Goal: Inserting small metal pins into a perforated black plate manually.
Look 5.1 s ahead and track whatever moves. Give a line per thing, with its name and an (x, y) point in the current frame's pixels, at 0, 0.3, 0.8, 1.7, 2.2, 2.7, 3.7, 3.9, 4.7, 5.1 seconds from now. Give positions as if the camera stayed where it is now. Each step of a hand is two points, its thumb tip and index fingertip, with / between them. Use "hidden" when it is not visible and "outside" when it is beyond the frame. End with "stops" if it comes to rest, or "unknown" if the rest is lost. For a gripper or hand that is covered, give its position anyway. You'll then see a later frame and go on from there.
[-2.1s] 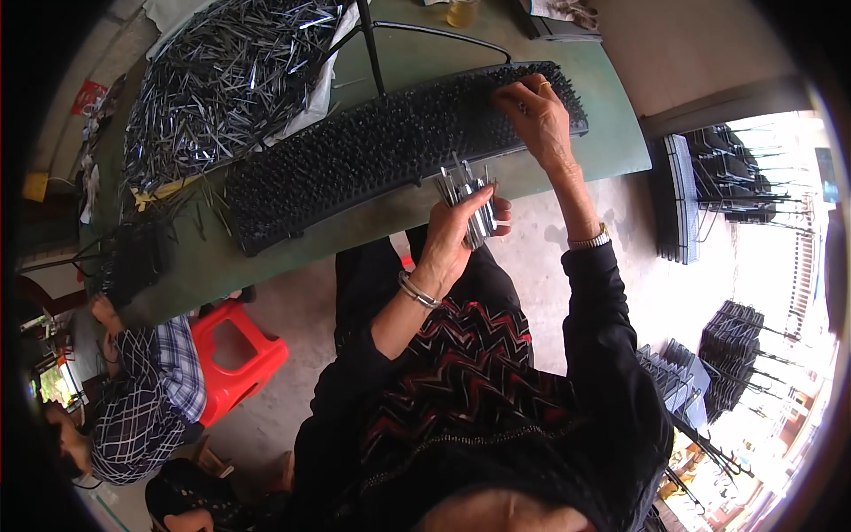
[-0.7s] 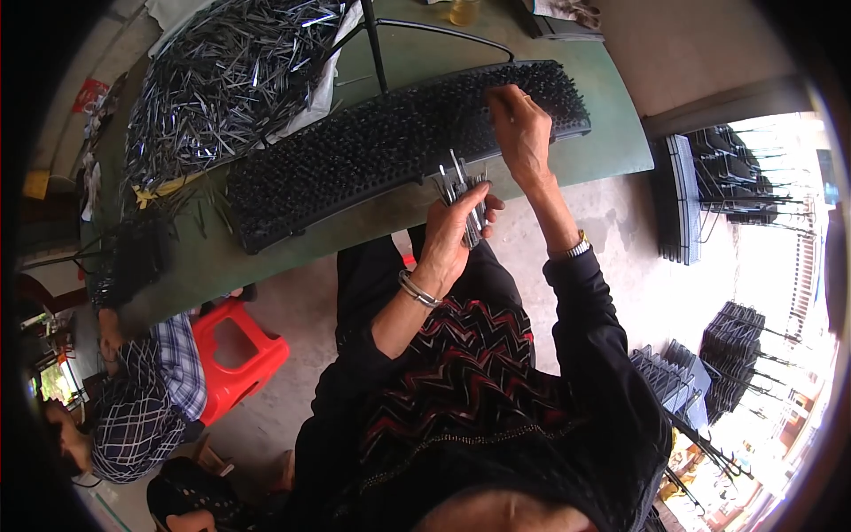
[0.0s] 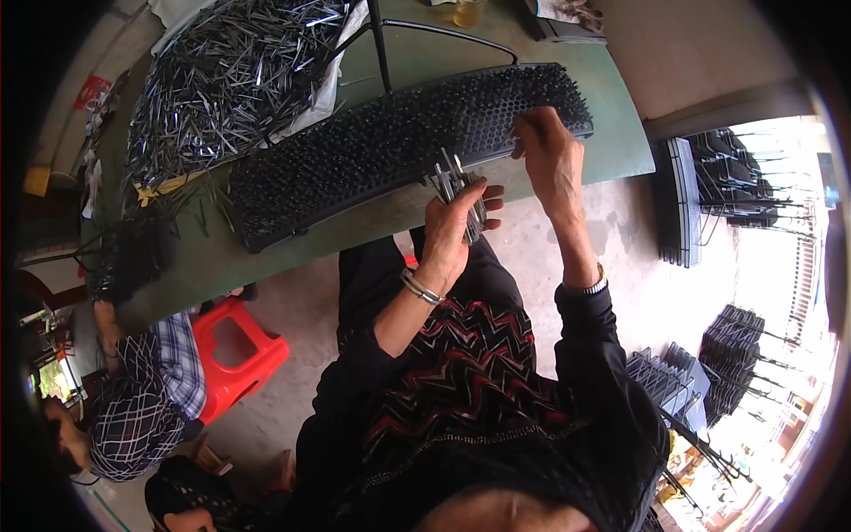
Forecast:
bundle of metal pins: (460, 197) (465, 200) (465, 200) (470, 210) (473, 212) (473, 214) (471, 207) (467, 207) (456, 199) (452, 198)
left hand: (484, 181)/(489, 182) (485, 187)/(488, 189) (485, 186)/(489, 188) (490, 191)/(493, 196) (493, 193)/(499, 203) (495, 197)/(501, 207) (491, 193)/(495, 193) (489, 192)/(493, 191) (480, 185)/(486, 182) (474, 184)/(481, 183)
right hand: (519, 125)/(516, 125) (501, 101)/(501, 96) (497, 132)/(503, 124) (495, 110)/(494, 103) (490, 130)/(490, 121) (523, 109)/(523, 107) (492, 118)/(492, 108) (497, 134)/(498, 131) (492, 159)/(491, 158) (484, 171)/(481, 162)

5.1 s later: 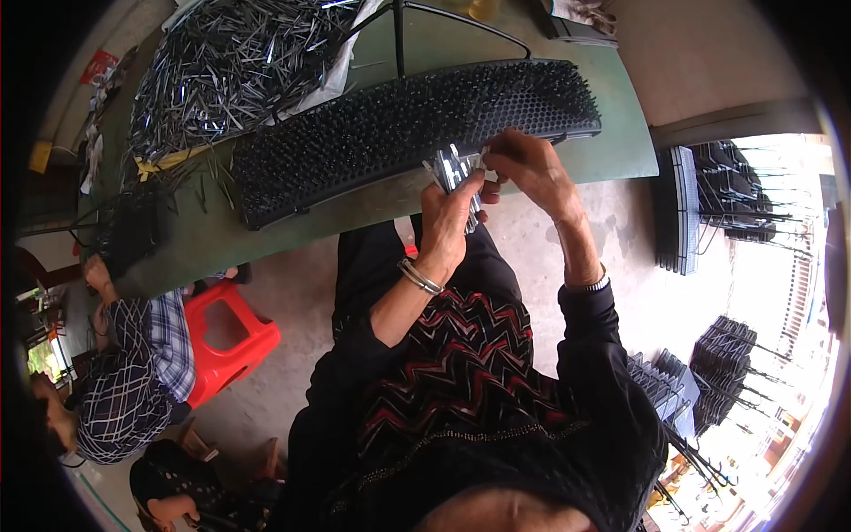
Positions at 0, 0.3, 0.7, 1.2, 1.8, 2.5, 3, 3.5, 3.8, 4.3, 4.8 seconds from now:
bundle of metal pins: (459, 185) (461, 190) (470, 196) (467, 200) (463, 196) (470, 200) (465, 196) (462, 193) (458, 181) (456, 182) (462, 197)
left hand: (481, 172)/(488, 171) (484, 174)/(489, 175) (489, 179)/(494, 179) (487, 181)/(493, 182) (482, 181)/(485, 185) (494, 186)/(497, 183) (485, 178)/(489, 180) (478, 162)/(486, 169) (472, 162)/(478, 168) (470, 165)/(480, 165) (485, 181)/(489, 184)
right hand: (492, 160)/(490, 151) (499, 157)/(496, 151) (514, 103)/(515, 97) (508, 103)/(507, 98) (499, 106)/(496, 99) (498, 174)/(495, 173) (520, 127)/(518, 129) (504, 186)/(497, 173) (501, 204)/(491, 188) (495, 192)/(493, 180) (500, 165)/(495, 169)

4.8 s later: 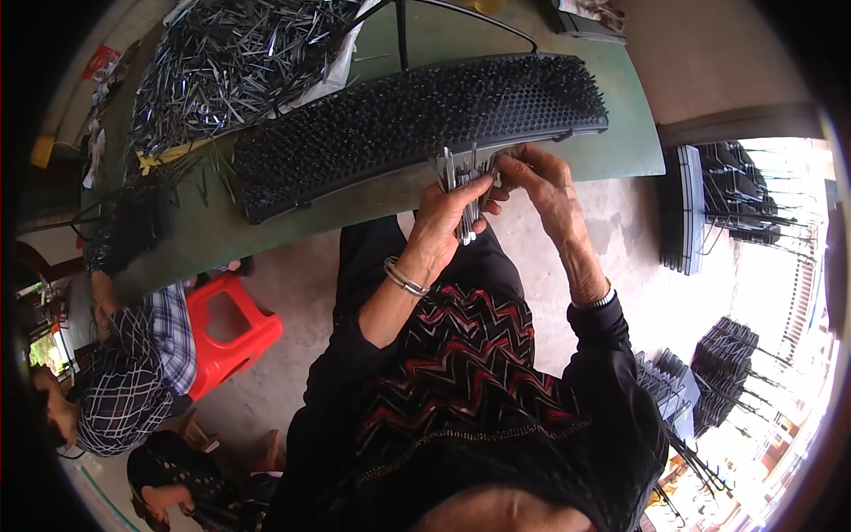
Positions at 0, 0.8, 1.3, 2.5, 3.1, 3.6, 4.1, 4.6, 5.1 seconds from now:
bundle of metal pins: (465, 193) (465, 199) (470, 212) (480, 217) (478, 214) stops
left hand: (490, 177)/(494, 180) (494, 187)/(498, 190) (492, 189)/(494, 191) (500, 200)/(504, 203) (494, 192)/(504, 193) stops
right hand: (505, 161)/(500, 165) (506, 170)/(503, 169) (528, 103)/(529, 97) (509, 95)/(509, 85) (513, 107)/(510, 96) (509, 111)/(503, 97) (507, 112)/(501, 97) stops

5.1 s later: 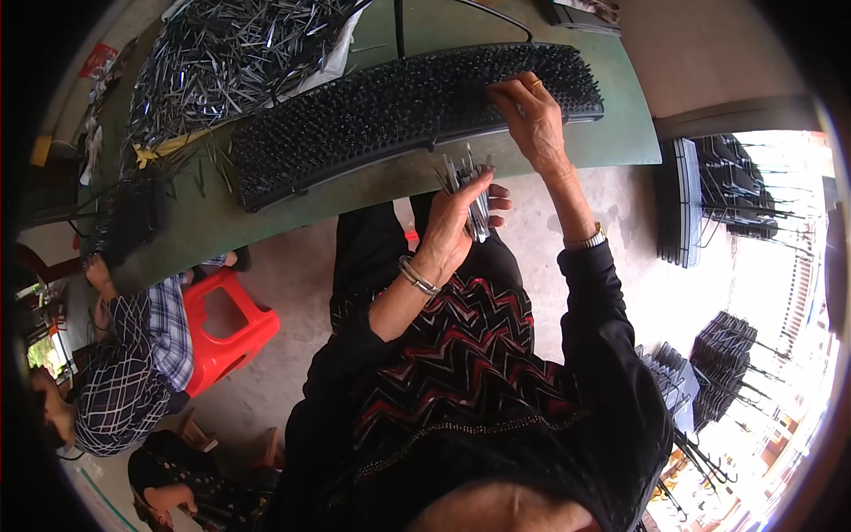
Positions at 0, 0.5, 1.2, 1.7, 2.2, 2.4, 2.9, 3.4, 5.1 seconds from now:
right hand: (497, 97)/(495, 89) (501, 97)/(500, 89) (507, 111)/(511, 98) (525, 102)/(526, 97) (495, 120)/(492, 109) (494, 149)/(491, 147) (523, 94)/(520, 90) (504, 152)/(502, 147) (489, 159)/(485, 157)

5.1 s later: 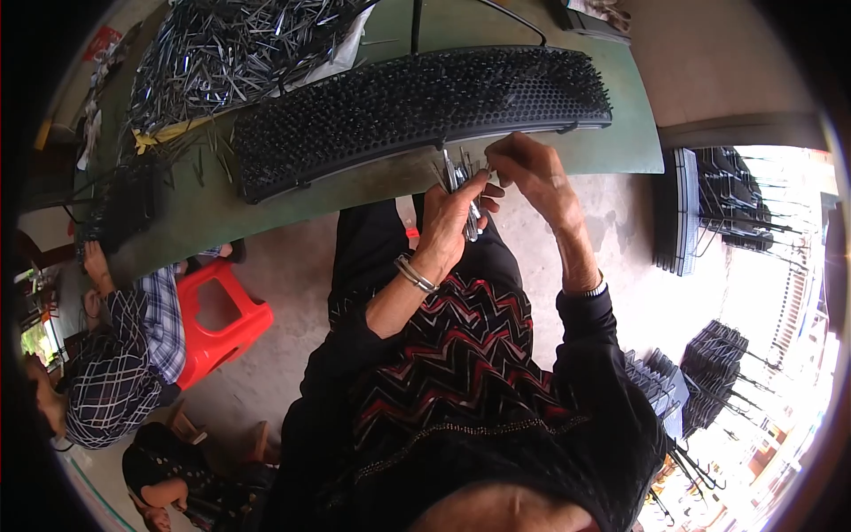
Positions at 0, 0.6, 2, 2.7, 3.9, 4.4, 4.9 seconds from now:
right hand: (496, 161)/(492, 158) (523, 101)/(521, 96) (498, 109)/(495, 94) (506, 166)/(504, 165) (540, 111)/(541, 106) (526, 101)/(526, 95) (514, 108)/(509, 94)

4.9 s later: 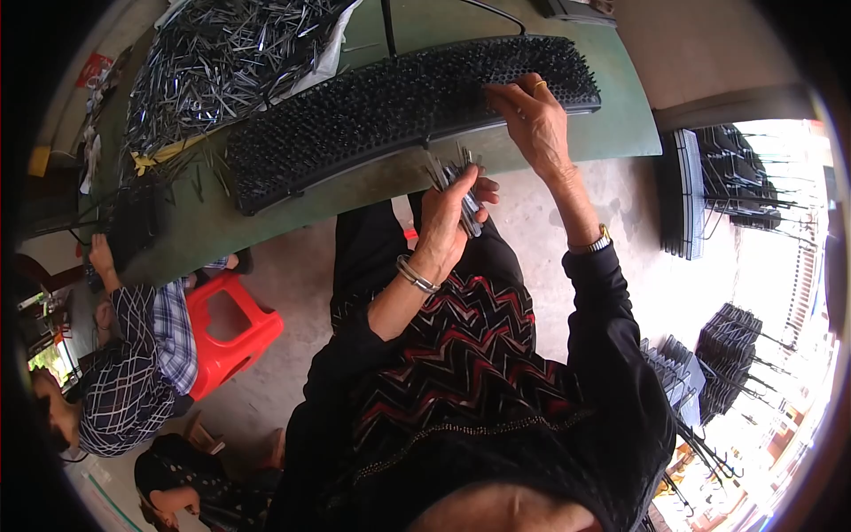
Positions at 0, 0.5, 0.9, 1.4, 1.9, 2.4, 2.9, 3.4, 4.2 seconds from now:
bundle of metal pins: (460, 192) (464, 190) (464, 189) (468, 191) (467, 177) stops
left hand: (475, 166)/(480, 174) (480, 165)/(486, 167) (481, 161)/(490, 169) (482, 164)/(493, 174) (487, 153)/(491, 159) (492, 148)/(494, 154) (488, 148)/(495, 157) (489, 141)/(497, 152) (502, 155)/(507, 166)
right hand: (497, 100)/(491, 86) (501, 153)/(498, 151) (525, 99)/(525, 93) (533, 72)/(532, 68) (514, 75)/(519, 70) (530, 102)/(529, 102) (502, 74)/(506, 66) (527, 103)/(527, 100) (506, 124)/(505, 119)

